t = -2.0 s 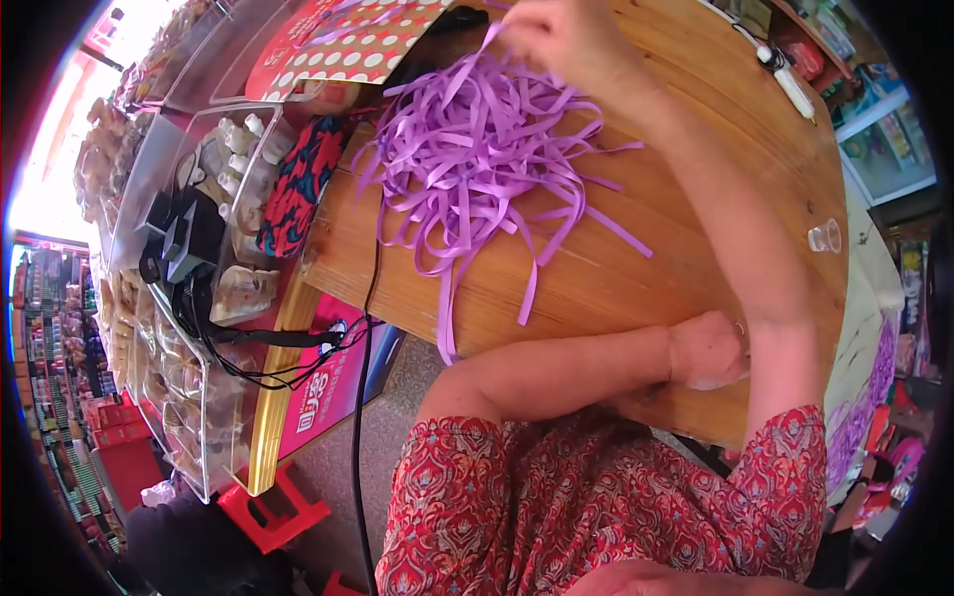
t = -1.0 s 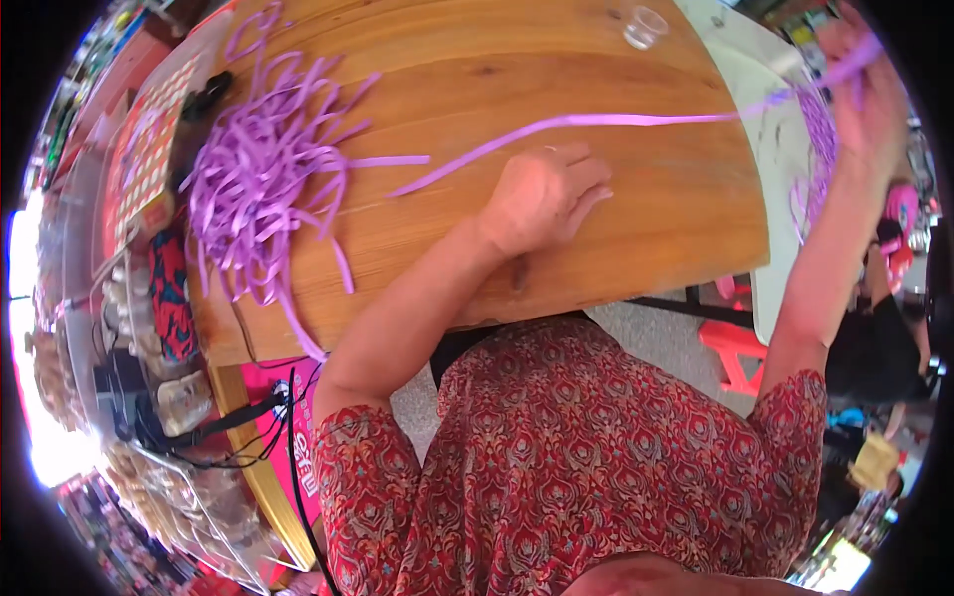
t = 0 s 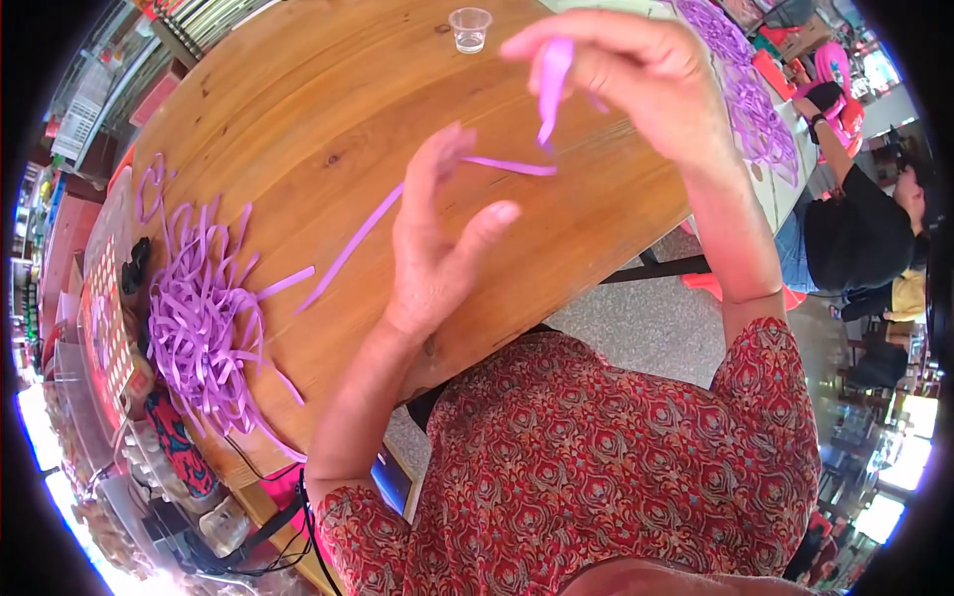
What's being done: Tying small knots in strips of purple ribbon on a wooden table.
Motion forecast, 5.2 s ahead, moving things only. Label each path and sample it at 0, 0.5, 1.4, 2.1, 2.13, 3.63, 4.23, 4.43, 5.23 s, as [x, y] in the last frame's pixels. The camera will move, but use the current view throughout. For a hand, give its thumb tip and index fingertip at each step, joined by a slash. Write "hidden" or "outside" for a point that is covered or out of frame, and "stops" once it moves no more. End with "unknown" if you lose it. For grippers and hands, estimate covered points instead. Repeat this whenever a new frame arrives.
purple ribbon strip: [499, 164] [483, 222] [481, 245] [393, 198] [391, 197] [478, 259] [476, 266] stops
left hand: [501, 195]/[468, 143] [430, 199]/[424, 176] [469, 194]/[476, 195] [491, 202]/[490, 193] [488, 198]/[486, 187] [446, 199]/[446, 185] [452, 191]/[456, 188] [439, 187]/[441, 183] [438, 192]/[437, 179]
right hand: [556, 58]/[526, 50] [533, 173]/[510, 154] [507, 203]/[484, 175] [532, 213]/[519, 211] [534, 200]/[518, 202] [471, 197]/[447, 174] [471, 170]/[451, 159] [474, 170]/[463, 149] [466, 174]/[461, 182]

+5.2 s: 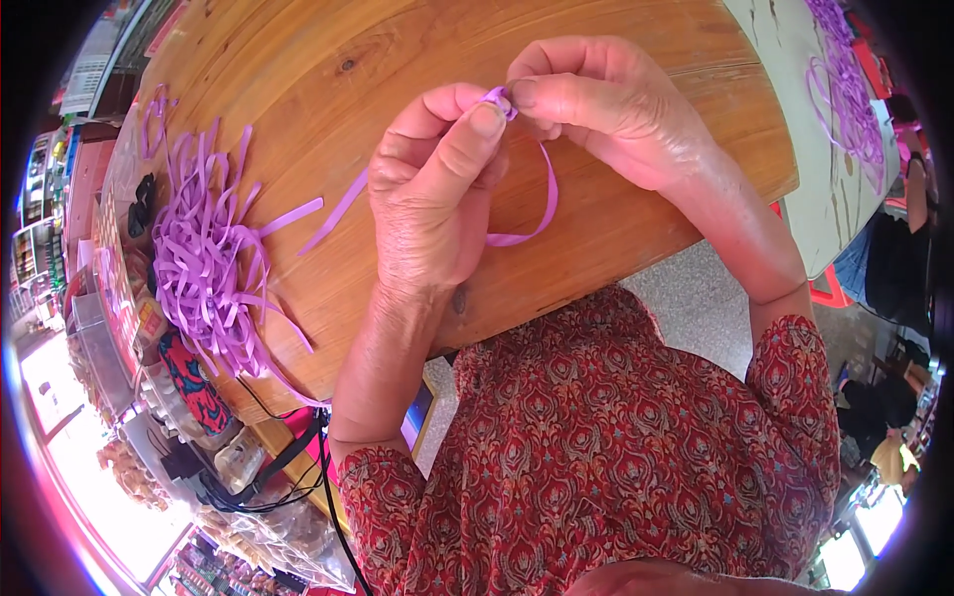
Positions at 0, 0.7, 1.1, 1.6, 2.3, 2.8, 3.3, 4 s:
purple ribbon strip: [537, 231] [544, 233] [547, 229] [545, 228] [536, 232] [530, 230] [482, 121] [444, 132]
left hand: [478, 115]/[478, 95] [469, 105]/[483, 93] [478, 118]/[486, 101] [495, 115]/[497, 97] [492, 122]/[496, 113] [451, 102]/[458, 110] [391, 157]/[407, 148] [155, 240]/[156, 229]
right hand: [523, 92]/[515, 102] [530, 104]/[528, 92] [534, 110]/[535, 99] [537, 93]/[529, 85] [522, 138]/[510, 101] [542, 86]/[538, 64] [472, 248]/[420, 173] [688, 83]/[664, 78]

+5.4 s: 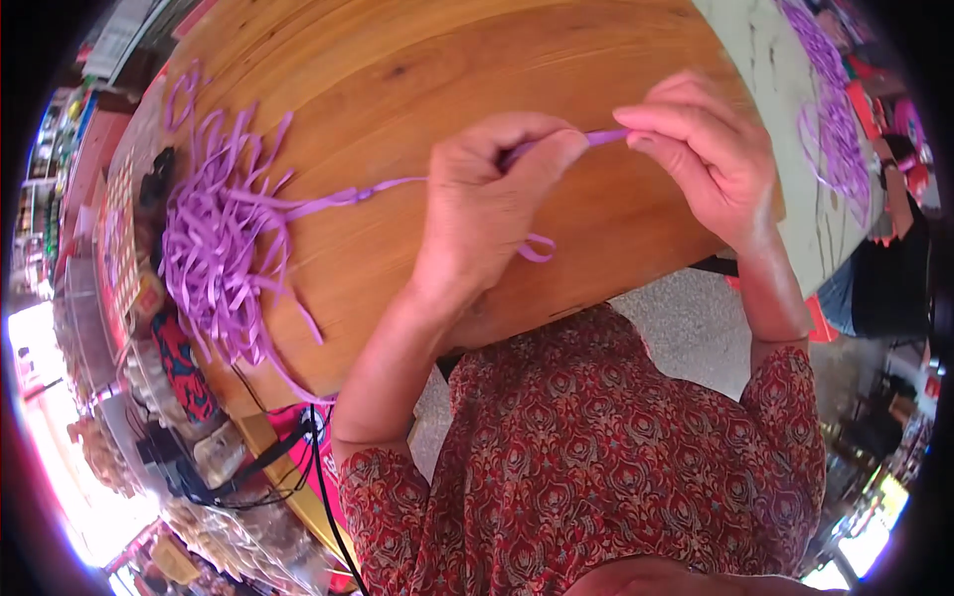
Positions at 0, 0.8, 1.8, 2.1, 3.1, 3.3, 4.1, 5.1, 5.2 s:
purple ribbon strip: [537, 250] [541, 271] [550, 254] [545, 252] [531, 256] [530, 249] [546, 240] [536, 236] [534, 234]
left hand: [569, 140]/[570, 139] [574, 149]/[572, 145] [574, 152]/[572, 137] [565, 146]/[563, 133] [555, 151]/[555, 148] [556, 143]/[551, 144] [542, 129]/[544, 123] [529, 120]/[523, 116] [522, 122]/[516, 119]
right hand: [641, 138]/[631, 112] [621, 195]/[610, 182] [595, 157]/[581, 124] [591, 152]/[576, 115] [596, 118]/[586, 117] [609, 134]/[602, 104] [571, 143]/[567, 123] [579, 116]/[575, 91] [575, 116]/[575, 95]

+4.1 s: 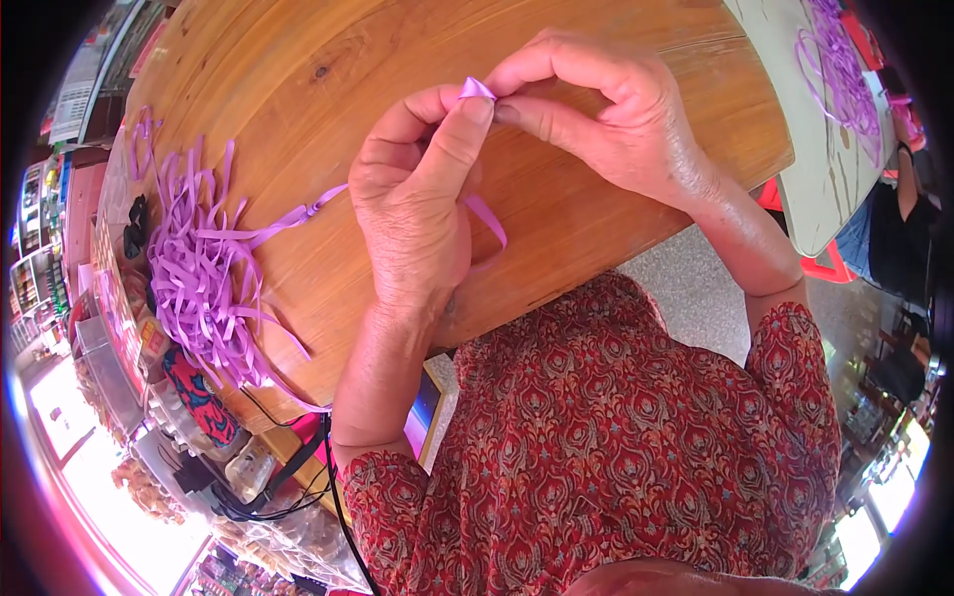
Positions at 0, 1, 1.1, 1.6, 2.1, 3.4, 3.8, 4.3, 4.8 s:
purple ribbon strip: [498, 232] [489, 228] [486, 226] [497, 220] [517, 226] [517, 229] [512, 230] [507, 226] [519, 219]
left hand: [468, 104]/[472, 95] [455, 95]/[450, 91] [448, 99]/[444, 96] [466, 101]/[459, 93] [448, 112]/[458, 97] [438, 109]/[467, 98] [438, 105]/[467, 99] [457, 111]/[472, 99] [455, 107]/[467, 92]
right hand: [514, 110]/[503, 89] [507, 80]/[492, 52] [501, 81]/[492, 57] [497, 85]/[495, 76] [485, 76]/[476, 93] [499, 88]/[493, 84] [504, 109]/[496, 97] [523, 120]/[509, 115] [504, 108]/[500, 91]

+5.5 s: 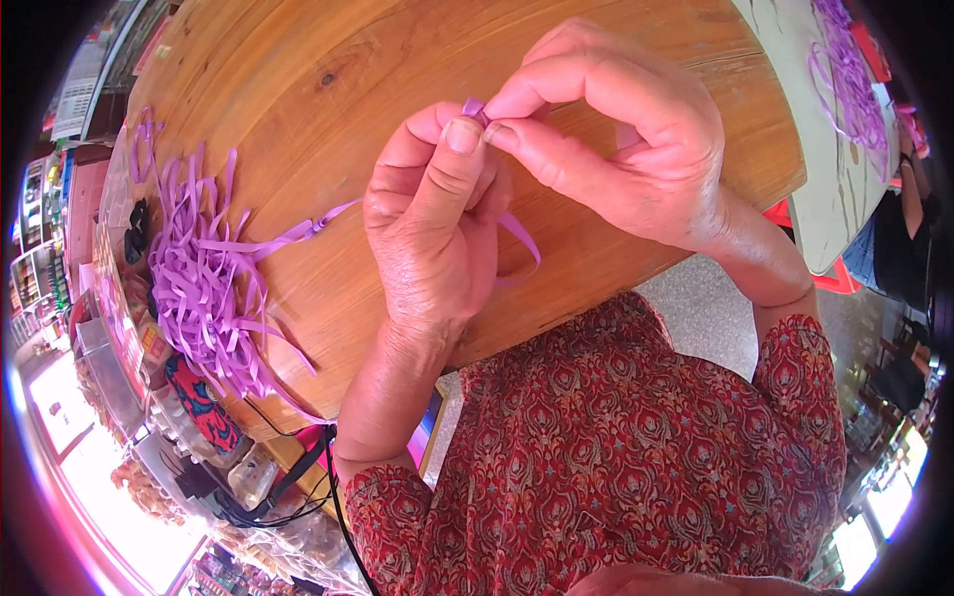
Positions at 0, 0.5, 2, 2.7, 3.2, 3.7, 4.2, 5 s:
purple ribbon strip: [531, 247] [528, 245] [508, 269] [434, 270] [433, 274] [472, 252] [478, 249] [490, 266]
left hand: [452, 127]/[467, 111] [477, 136]/[485, 119] [481, 133]/[490, 125] [452, 119]/[443, 111] [443, 105]/[430, 95] [453, 111]/[437, 87] [481, 116]/[477, 94] [475, 119]/[479, 105]
right hand: [522, 124]/[521, 110] [539, 119]/[548, 109] [584, 122]/[582, 117] [533, 109]/[516, 87] [559, 137]/[547, 122] [584, 98]/[506, 66] [511, 123]/[461, 88] [517, 139]/[480, 123]

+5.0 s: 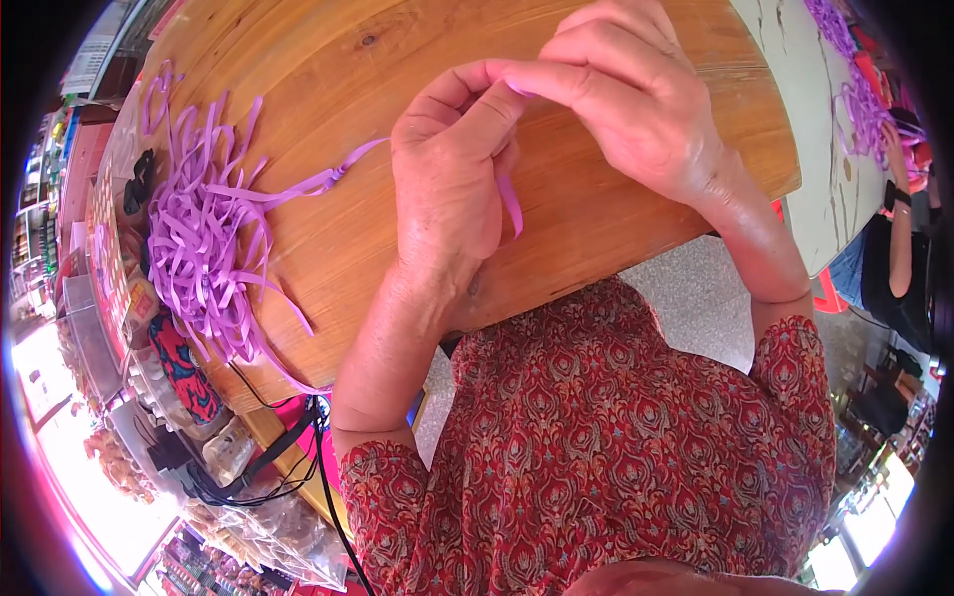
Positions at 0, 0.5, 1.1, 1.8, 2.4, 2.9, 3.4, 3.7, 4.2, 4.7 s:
purple ribbon strip: [514, 212] [483, 213] [498, 210] [535, 205] [530, 204] [528, 202] [502, 203] [501, 198] [514, 191] [502, 193]
left hand: [511, 82]/[514, 72] [510, 82]/[510, 77] [512, 78]/[509, 75] [493, 73]/[515, 71] [495, 70]/[515, 72] [502, 74]/[517, 76] [533, 97]/[529, 74] [518, 90]/[526, 84] [494, 83]/[511, 83] [509, 97]/[516, 91]
right hand: [551, 97]/[528, 72] [567, 76]/[537, 33] [552, 76]/[555, 61] [536, 71]/[535, 74] [558, 71]/[549, 31] [568, 77]/[566, 54] [577, 92]/[581, 82] [585, 91]/[587, 82] [583, 76]/[586, 61] [559, 72]/[553, 66]

